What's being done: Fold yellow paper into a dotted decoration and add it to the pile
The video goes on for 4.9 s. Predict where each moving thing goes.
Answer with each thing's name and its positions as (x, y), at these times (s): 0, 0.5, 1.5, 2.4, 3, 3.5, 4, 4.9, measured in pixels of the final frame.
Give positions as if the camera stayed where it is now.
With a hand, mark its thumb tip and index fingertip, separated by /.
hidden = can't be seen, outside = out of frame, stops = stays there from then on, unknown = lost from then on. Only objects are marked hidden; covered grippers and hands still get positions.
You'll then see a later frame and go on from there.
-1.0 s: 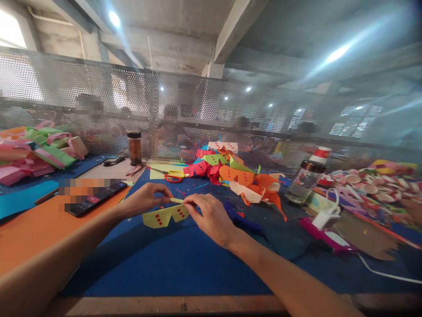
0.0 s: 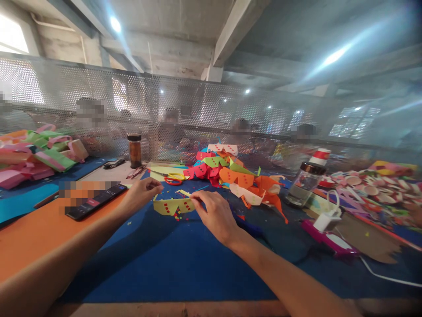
yellow paper glasses with red dots: (174, 206) (172, 209) (172, 208) (173, 209) (171, 212) (170, 213) stops
left hand: (163, 188)/(161, 188) (163, 191)/(163, 188) (164, 189)/(164, 187) (166, 192)/(165, 190) (165, 195)/(166, 190) (166, 197)/(168, 192) (167, 198)/(169, 195) (164, 193)/(166, 194)
right hand: (195, 198)/(191, 200) (193, 202)/(187, 203) (193, 201)/(189, 202) (193, 201)/(189, 202) (189, 204)/(185, 206) (189, 206)/(185, 208) stops

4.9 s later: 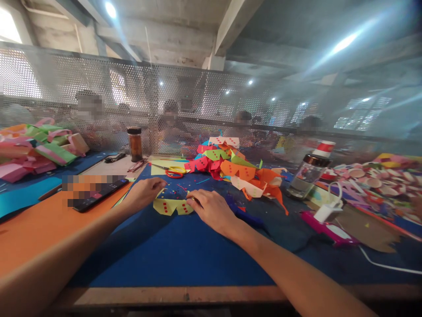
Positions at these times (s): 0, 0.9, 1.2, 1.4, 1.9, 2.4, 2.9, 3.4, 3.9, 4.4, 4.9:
yellow paper glasses with red dots: (173, 207) (175, 204) (174, 202) (175, 200) (174, 201) (173, 199) (172, 199) (170, 197) stops
left hand: (165, 186)/(167, 186) (167, 187)/(168, 193) (172, 188)/(171, 195) (174, 188)/(172, 194) (173, 194)/(171, 195) (173, 193)/(170, 194) (172, 191)/(170, 193) (170, 189)/(168, 191) (168, 186)/(165, 188) stops
right hand: (189, 200)/(188, 199) (196, 199)/(189, 199) (195, 198)/(190, 199) (195, 197)/(190, 197) (194, 198)/(190, 199) (194, 197)/(189, 197) (196, 195)/(190, 194) (193, 195)/(192, 197) stops

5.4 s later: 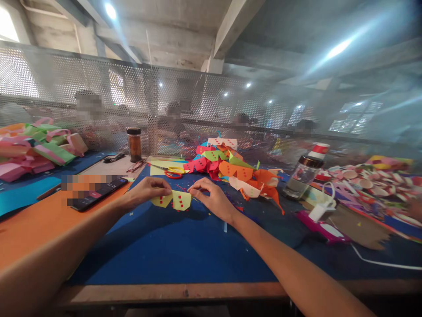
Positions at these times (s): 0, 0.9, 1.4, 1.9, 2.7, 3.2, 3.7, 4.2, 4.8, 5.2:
yellow paper glasses with red dots: (172, 199) (180, 183) (224, 154) (241, 156) (247, 157) stops
left hand: (172, 192)/(170, 194) (156, 169)/(164, 174) (159, 172)/(166, 178) (160, 172)/(166, 179) (161, 173)/(167, 180) (162, 174)/(167, 180) (161, 175)/(167, 180) (163, 174)/(167, 181) (163, 173)/(168, 181) (168, 184)/(167, 187)
right hand: (191, 191)/(190, 193) (200, 182)/(200, 185) (243, 154)/(241, 155) (258, 153)/(257, 155) (263, 156)/(262, 159) (263, 157)/(263, 157) (259, 162)/(260, 160) (258, 162)/(259, 160) (261, 145)/(259, 148) (199, 181)/(194, 182)

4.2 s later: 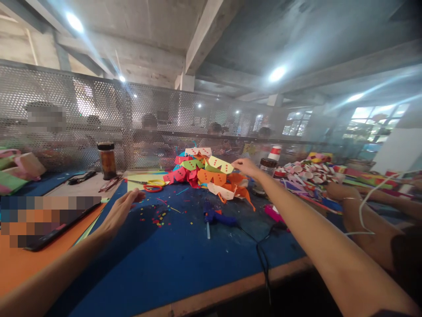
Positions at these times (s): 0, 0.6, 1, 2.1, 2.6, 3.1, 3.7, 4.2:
left hand: (140, 188)/(146, 195) (140, 188)/(146, 195) (146, 198)/(146, 201) unknown
right hand: (230, 166)/(230, 164) (229, 151)/(228, 154) (176, 192)/(172, 193) (168, 216)/(166, 220) (168, 217)/(166, 221) (165, 209)/(164, 213) (153, 187)/(154, 181) (158, 186)/(159, 181)

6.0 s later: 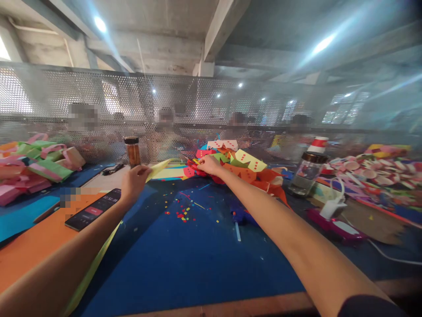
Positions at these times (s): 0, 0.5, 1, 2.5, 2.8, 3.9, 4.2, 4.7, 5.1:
yellow triangular paper: (157, 169) (155, 158) (157, 169) (180, 224) (181, 228) (179, 234) (178, 232) stops
scissors with orange and yellow handles: (193, 164) (178, 172) hidden (169, 178) stops
left hand: (151, 170)/(151, 171) (136, 159)/(137, 161) (138, 172)/(139, 174) (165, 236)/(166, 241) (169, 245)/(168, 251) (169, 249)/(161, 259) (166, 247)/(160, 256) (158, 247)/(151, 256) (150, 247)/(139, 255)
right hand: (196, 167)/(198, 165) (178, 173)/(179, 168) unknown

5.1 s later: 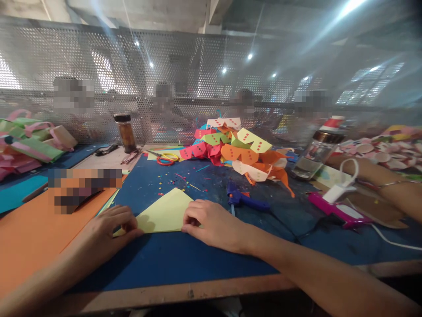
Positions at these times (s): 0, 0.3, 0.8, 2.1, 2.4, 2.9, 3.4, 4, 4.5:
left hand: (141, 227)/(130, 234) (138, 224)/(127, 231) (136, 226)/(128, 234) (164, 224)/(155, 232) (162, 221)/(155, 231) (161, 224)/(155, 231) (159, 224)/(156, 230) (164, 234)/(177, 239) (165, 237)/(177, 238)

